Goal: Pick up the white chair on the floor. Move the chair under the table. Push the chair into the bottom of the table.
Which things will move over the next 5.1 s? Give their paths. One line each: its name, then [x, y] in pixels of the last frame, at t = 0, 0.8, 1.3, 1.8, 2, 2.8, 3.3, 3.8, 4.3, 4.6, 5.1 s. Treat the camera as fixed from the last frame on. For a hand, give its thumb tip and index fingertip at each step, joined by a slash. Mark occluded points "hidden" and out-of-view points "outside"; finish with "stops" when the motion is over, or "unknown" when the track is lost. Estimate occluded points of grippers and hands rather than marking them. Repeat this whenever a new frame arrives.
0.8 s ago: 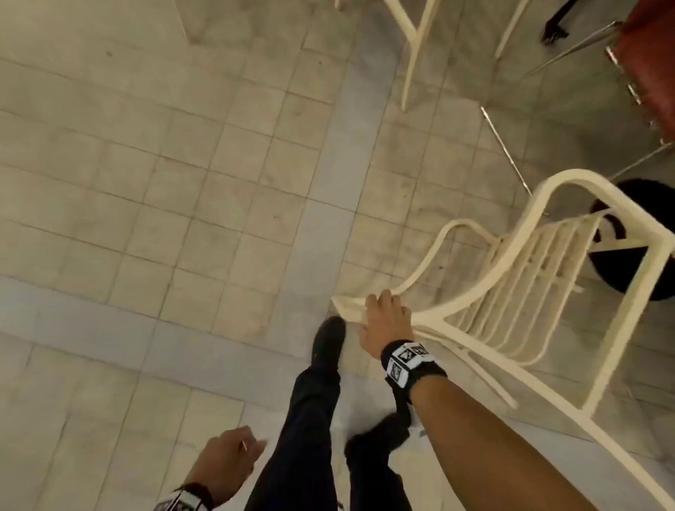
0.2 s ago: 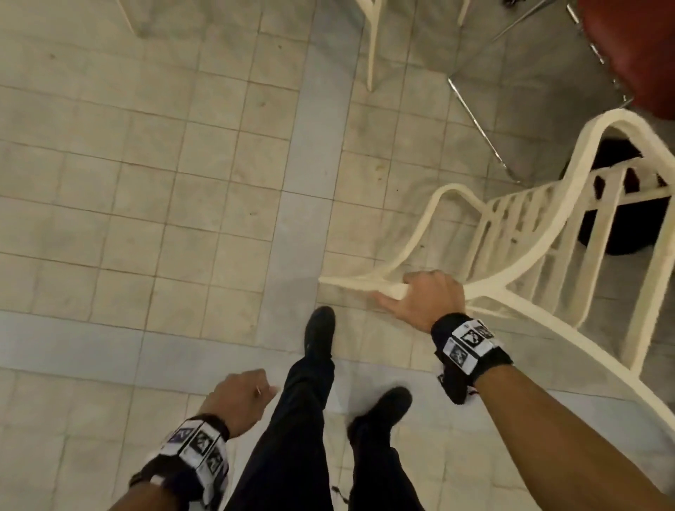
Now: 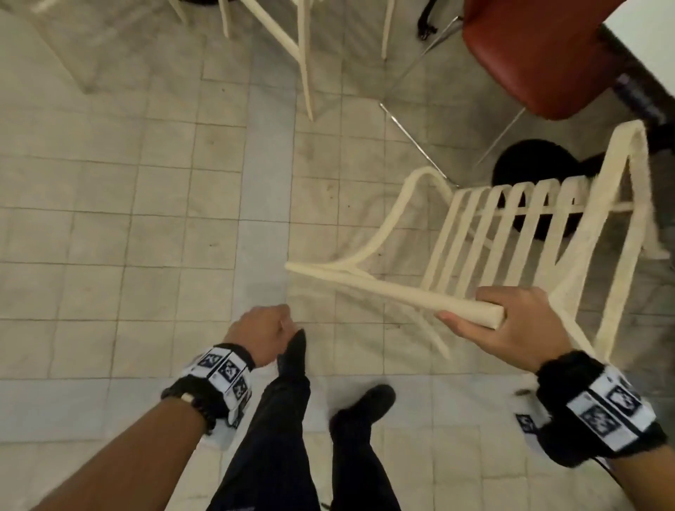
white slatted armchair: [496, 253] outside [641, 416] [649, 435] [630, 419] outside outside outside outside outside outside
left hand: [296, 324]/[285, 334] [588, 467]/[528, 417] [520, 406]/[512, 379] [548, 443]/[507, 406] [488, 358]/[438, 352] [530, 254]/[530, 270] [666, 283]/[602, 263] outside/[605, 229] [639, 241]/[617, 210] [626, 239]/[594, 216] [614, 228]/[598, 224]
right hand: [444, 315]/[484, 332] outside outside outside outside outside outside outside outside outside outside

